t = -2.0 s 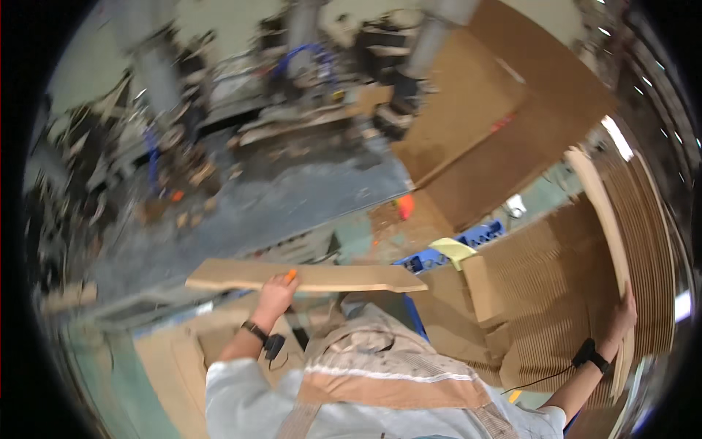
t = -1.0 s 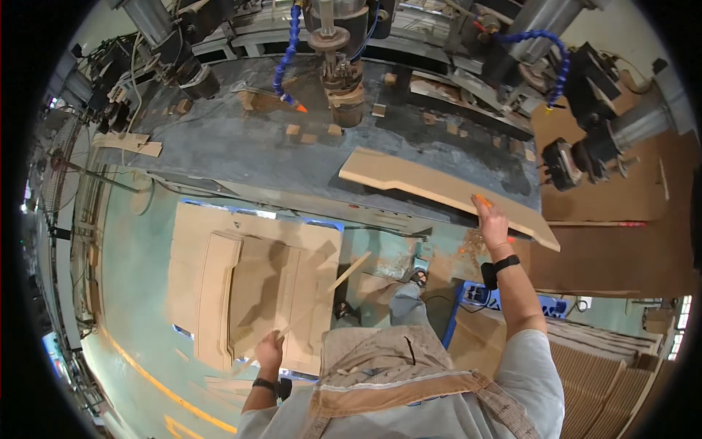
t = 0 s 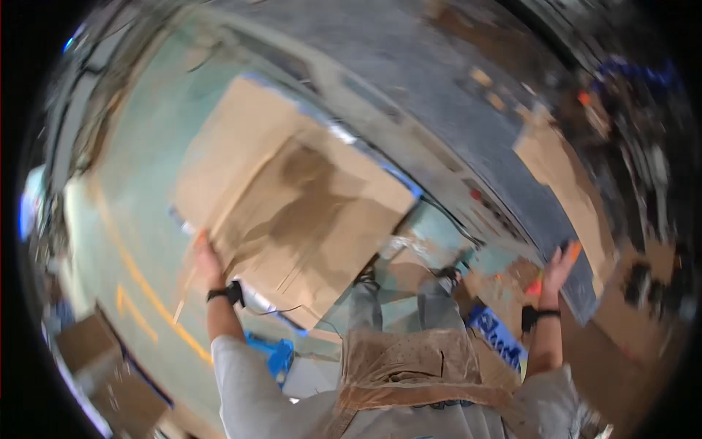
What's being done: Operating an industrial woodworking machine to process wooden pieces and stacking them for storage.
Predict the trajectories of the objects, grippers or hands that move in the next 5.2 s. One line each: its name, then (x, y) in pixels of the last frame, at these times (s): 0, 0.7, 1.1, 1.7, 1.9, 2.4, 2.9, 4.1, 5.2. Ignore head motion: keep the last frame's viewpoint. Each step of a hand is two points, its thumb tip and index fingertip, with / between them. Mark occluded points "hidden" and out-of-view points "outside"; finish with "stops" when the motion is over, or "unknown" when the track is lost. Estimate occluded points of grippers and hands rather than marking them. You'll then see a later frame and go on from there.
notched wooden board: (234, 214) hidden hidden (259, 210) (259, 210) (259, 210) (259, 210) hidden hidden
notched wooden board: (570, 192) (570, 192) (570, 192) (540, 239) (528, 250) (391, 298) (263, 259) hidden (241, 199)
notched wooden board: hidden hidden hidden (642, 382) (616, 295) (577, 208) (564, 194) (575, 200) (531, 260)
left hand: (209, 241)/(206, 230) (338, 246)/(339, 232) (539, 225)/(544, 214) (518, 260)/(535, 241) (507, 263)/(524, 258) (364, 305)/(372, 296) (238, 302)/(234, 288) (428, 242)/(433, 227) (502, 265)/(519, 257)
right hand: (560, 249)/(574, 240) (587, 410)/(615, 415) unknown

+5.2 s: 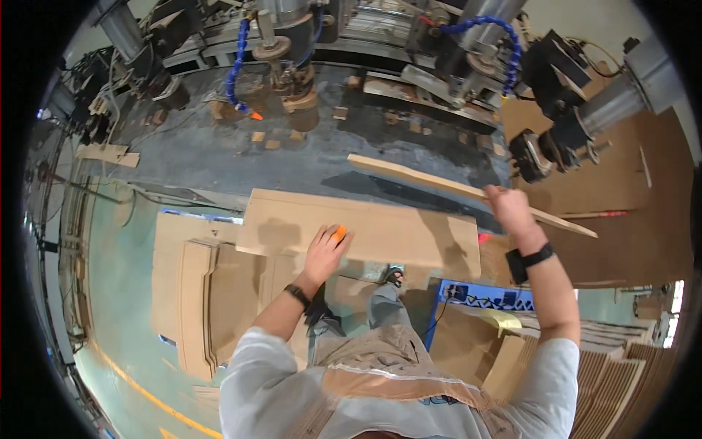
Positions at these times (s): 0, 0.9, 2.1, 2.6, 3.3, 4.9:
notched wooden board: (360, 230) (204, 339) hidden hidden (192, 300) hidden
notched wooden board: (472, 192) (384, 156) (411, 155) (411, 161) (323, 282) (183, 287)
notched wooden board: hidden hidden outside (621, 392) (414, 181) (394, 161)
left hand: (339, 249)/(347, 235) (204, 371)/(196, 362) (305, 258)/(304, 242) (402, 187)/(394, 157) (308, 296)/(318, 284) (239, 311)/(227, 301)
right hand: (488, 201)/(490, 196) (402, 180)/(404, 161) outside (603, 429)/(613, 421) (428, 198)/(425, 185) (523, 286)/(546, 260)

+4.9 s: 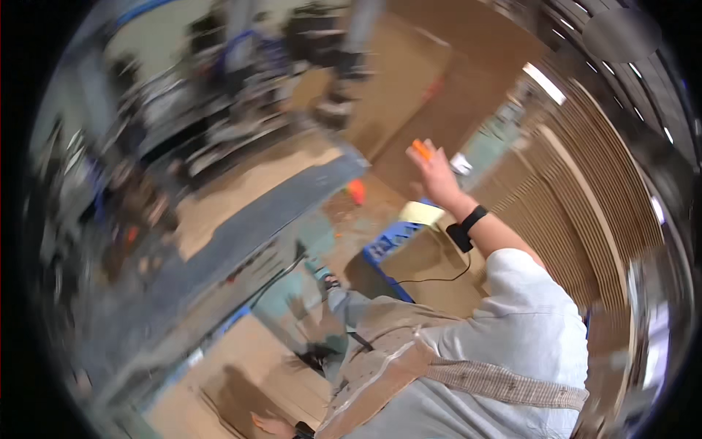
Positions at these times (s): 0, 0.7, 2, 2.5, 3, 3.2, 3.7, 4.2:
notched wooden board: (252, 187) (268, 174) (244, 430) outside (211, 422) stops
notched wooden board: (592, 209) (575, 189) (253, 189) (253, 181) (253, 181) (253, 181) (260, 184) (275, 231)
notched wooden board: hidden hidden hidden hidden (590, 203) (590, 203) (568, 180) (340, 132)
left hand: (266, 412)/(250, 413) (258, 206)/(235, 193) outside outside (278, 409)/(259, 409) (261, 361)/(244, 355) (267, 202)/(246, 187) (286, 252)/(281, 239)
right hand: (415, 182)/(411, 150) (588, 215)/(589, 205) (277, 182)/(265, 173) (293, 204)/(284, 182) (493, 156)/(516, 125) (577, 212)/(597, 200) (578, 199)/(579, 188) (365, 122)/(359, 122)

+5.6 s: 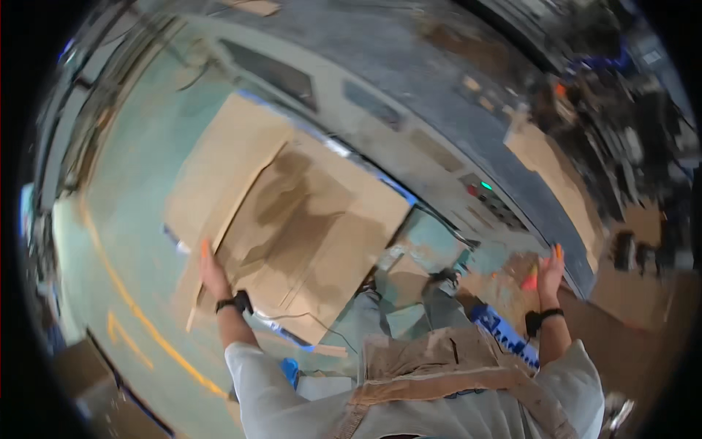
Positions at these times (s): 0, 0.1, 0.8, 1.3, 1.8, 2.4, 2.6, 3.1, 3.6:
notched wooden board: (230, 214) (247, 212) stops
notched wooden board: (557, 187) (557, 187) (557, 187) (557, 187) (544, 217) (511, 241) (457, 270) (320, 273) (262, 285)
notched wooden board: hidden hidden outside outside outside (611, 271) (571, 224) (550, 181) (554, 182)
left hand: (211, 259)/(206, 241) (236, 260)/(224, 243) (469, 202)/(478, 184) (542, 210)/(550, 182) (523, 231)/(534, 207) (504, 261)/(519, 257) (437, 275)/(453, 269) (277, 307)/(280, 288) (245, 329)/(238, 320)
right hand: (542, 263)/(556, 249) (552, 272)/(568, 259) outside outside outside (615, 283)/(614, 278) (571, 238)/(573, 227) (549, 193)/(553, 182) (566, 217)/(576, 208)

